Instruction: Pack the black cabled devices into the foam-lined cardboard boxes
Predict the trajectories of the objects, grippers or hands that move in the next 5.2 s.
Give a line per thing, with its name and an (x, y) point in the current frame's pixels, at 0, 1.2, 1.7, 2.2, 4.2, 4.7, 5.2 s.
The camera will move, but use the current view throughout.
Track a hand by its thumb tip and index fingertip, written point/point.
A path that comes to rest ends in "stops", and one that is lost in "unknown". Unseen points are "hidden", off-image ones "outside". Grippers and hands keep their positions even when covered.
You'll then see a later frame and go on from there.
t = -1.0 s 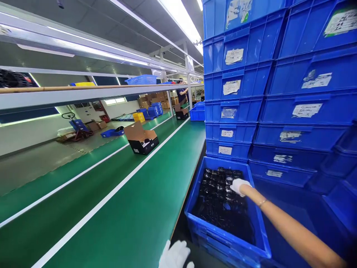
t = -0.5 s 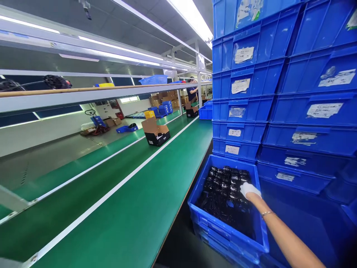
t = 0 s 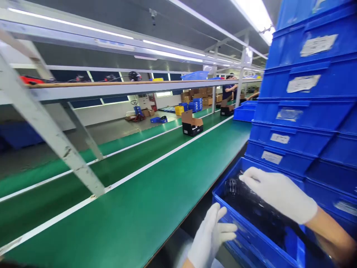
black device with coiled cable: hidden outside (153, 239) (145, 218) (123, 177) (132, 193) (119, 190)
left hand: (213, 208)/(221, 204) outside (135, 235)/(165, 221) (124, 221)/(143, 203) unknown

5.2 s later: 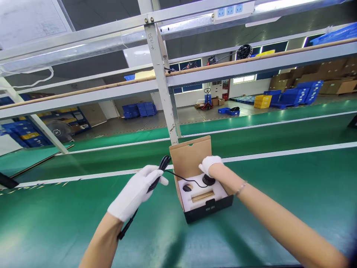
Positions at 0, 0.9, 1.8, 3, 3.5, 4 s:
black device with coiled cable: (208, 179) (208, 178) (194, 162) (195, 172) (195, 177) (189, 179)
right hand: (199, 165)/(203, 166) (189, 158)/(189, 157) (192, 169)/(188, 173) (193, 173)/(197, 178) (198, 173)/(198, 175) (192, 183)/(193, 179)

